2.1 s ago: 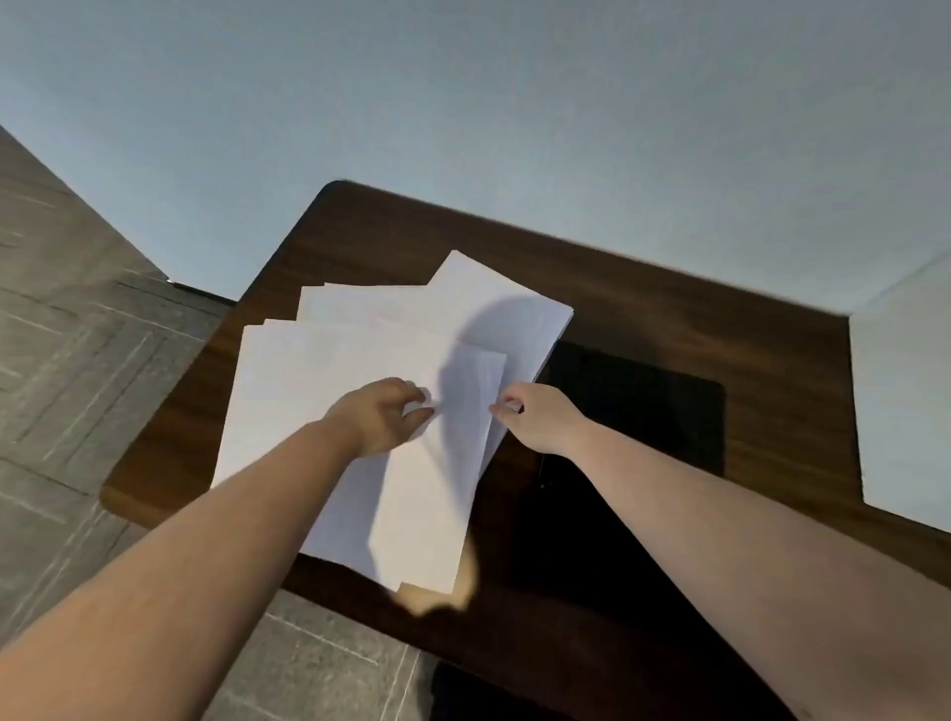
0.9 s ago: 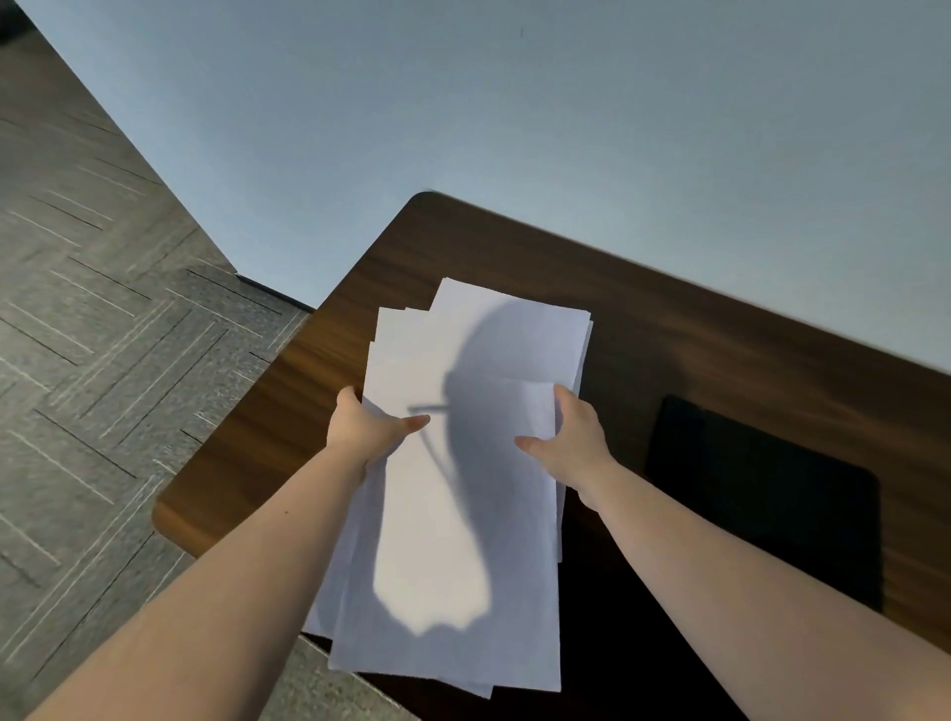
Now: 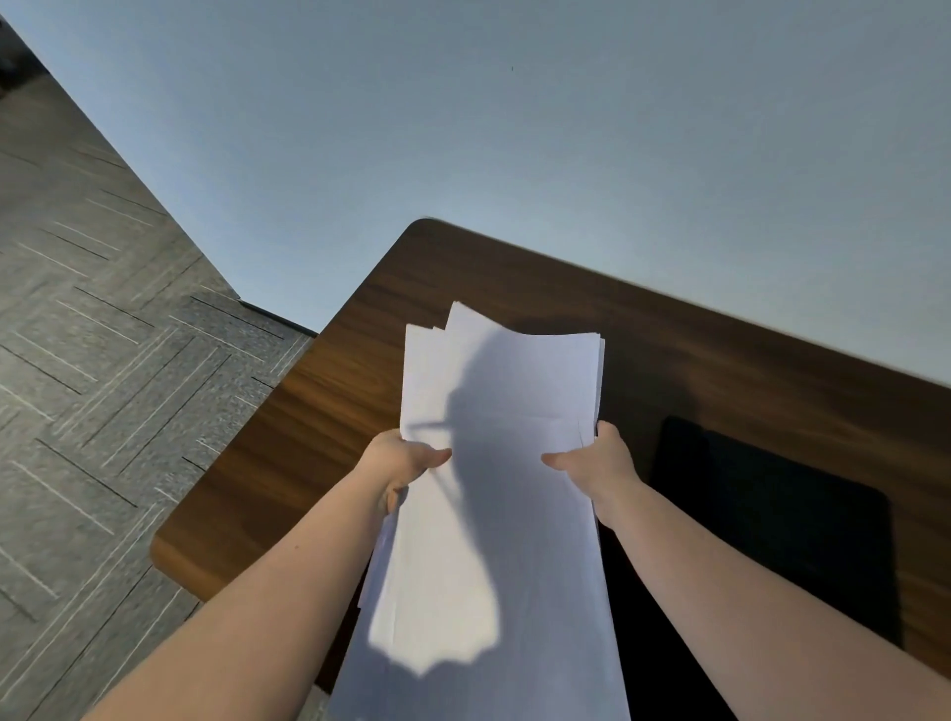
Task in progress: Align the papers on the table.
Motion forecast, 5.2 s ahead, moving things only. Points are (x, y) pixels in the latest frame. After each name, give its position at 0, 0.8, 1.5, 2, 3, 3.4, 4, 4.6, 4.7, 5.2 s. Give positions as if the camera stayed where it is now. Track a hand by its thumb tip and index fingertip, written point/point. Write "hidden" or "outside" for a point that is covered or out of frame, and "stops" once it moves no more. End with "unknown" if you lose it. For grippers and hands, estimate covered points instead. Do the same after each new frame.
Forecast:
stack of white papers: (495, 505) (504, 211) (504, 323) (523, 333) (510, 335) (506, 366) (512, 318) (512, 334) (515, 316) (518, 313)
left hand: (449, 450)/(435, 449) (406, 255)/(398, 240) (340, 202)/(394, 238) (417, 271)/(443, 264) (455, 367)/(442, 349) (459, 337)/(433, 324) (318, 243)/(392, 226) (346, 289)/(369, 270) (338, 267)/(389, 259) (314, 240)/(419, 242)
right hand: (537, 458)/(572, 434) (573, 284)/(568, 253) (559, 305)/(578, 267) (579, 269)/(589, 265) (567, 328)/(577, 301) (566, 362)/(564, 334) (569, 332)/(580, 302) (571, 318)/(575, 280) (566, 316)/(583, 267) (585, 280)/(596, 235)

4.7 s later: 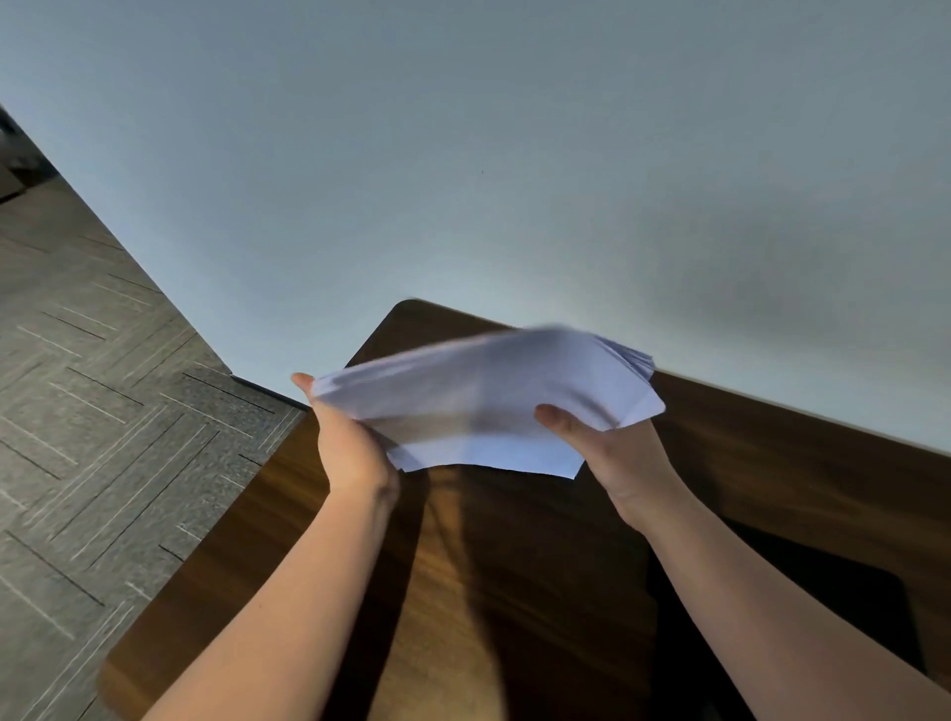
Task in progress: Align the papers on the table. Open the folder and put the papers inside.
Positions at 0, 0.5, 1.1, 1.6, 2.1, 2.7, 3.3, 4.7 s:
stack of white papers: (487, 409) (487, 411) (499, 395) (504, 400) (716, 510) outside outside (851, 649)
black clip folder: (795, 587) (795, 587) (795, 587) (795, 587) (795, 587) outside outside (639, 528)
left hand: (310, 365)/(364, 352) (281, 348)/(388, 341) (439, 367)/(427, 359) (454, 374)/(440, 358) (681, 366)/(661, 392) (758, 580)/(709, 569) (728, 580)/(625, 545) (705, 574)/(657, 481)
right hand: (535, 412)/(552, 359) (550, 379)/(560, 331) (551, 365)/(557, 339) (543, 392)/(547, 375) (799, 437)/(782, 413) outside outside (924, 572)/(924, 570)

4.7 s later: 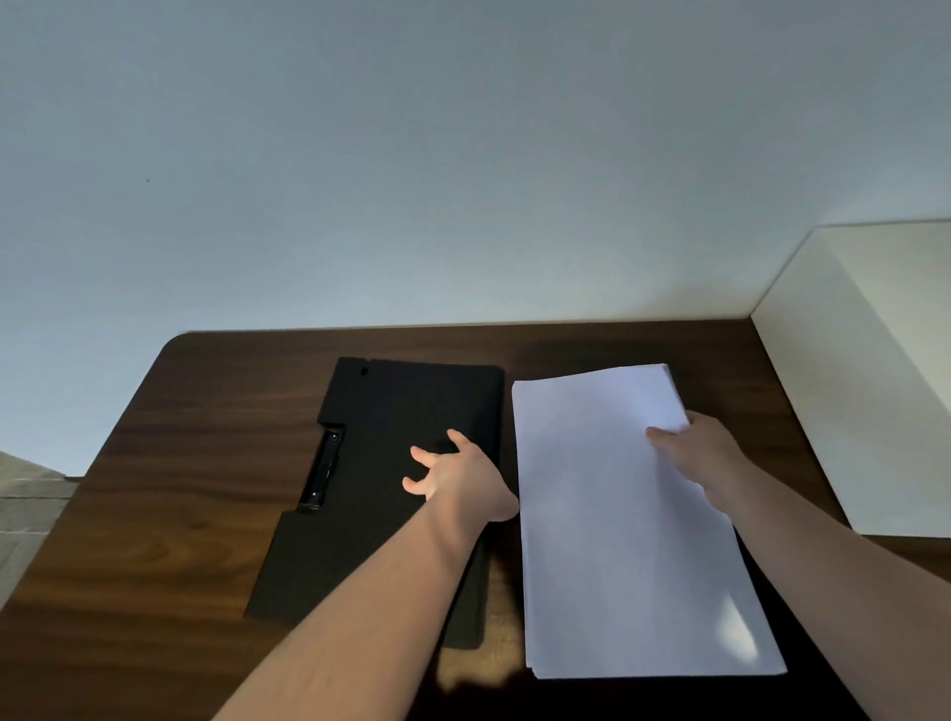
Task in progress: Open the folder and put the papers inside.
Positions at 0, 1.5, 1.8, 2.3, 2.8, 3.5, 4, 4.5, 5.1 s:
stack of white papers: (624, 513) (520, 495) (512, 492) (499, 488) (477, 478) (474, 479) (479, 484) stops
black clip folder: (401, 491) (399, 516) (396, 519) (390, 520) stops
left hand: (495, 502)/(446, 433) (409, 460)/(368, 462) (398, 451)/(369, 460) (394, 460)/(363, 478) (373, 458)/(358, 488) (375, 458)/(362, 486) (377, 473)/(361, 490) (380, 476)/(362, 490) (382, 473)/(369, 488)
right hand: (653, 428)/(663, 425) (546, 413)/(554, 409) (540, 406)/(549, 398) (516, 400)/(521, 395) (486, 387)/(492, 382) (491, 397)/(496, 391) (489, 404)/(497, 394) (495, 405)/(506, 393) (384, 533)/(401, 487)

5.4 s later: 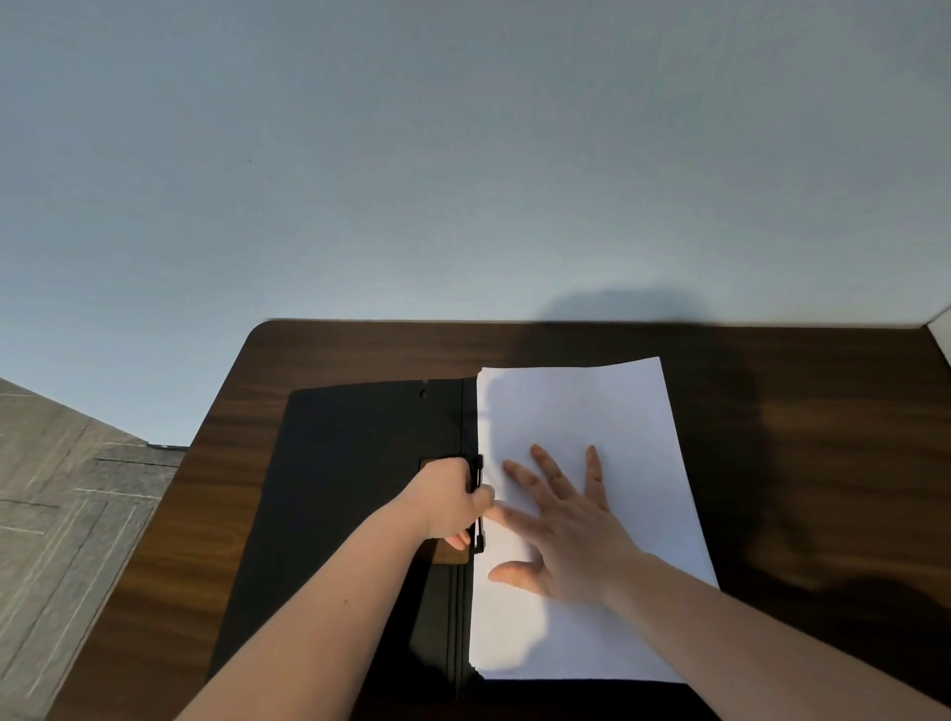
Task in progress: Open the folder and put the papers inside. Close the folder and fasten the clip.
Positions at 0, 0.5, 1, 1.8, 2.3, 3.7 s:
stack of white papers: (587, 513) (587, 515) (607, 513) (607, 513) (607, 513) (663, 415)
black clip folder: (461, 528) (461, 529) (459, 524) (471, 523) (523, 532) (781, 464)
left hand: (487, 486)/(470, 503) (510, 483)/(470, 497) (355, 488)/(260, 505) (322, 427)/(279, 442) (534, 401)/(515, 414) (705, 433)/(677, 402)
right hand: (493, 567)/(497, 519) (498, 573)/(496, 468) (594, 482)/(611, 425) (657, 458)/(645, 426) (721, 468)/(704, 440) (827, 464)/(823, 414)

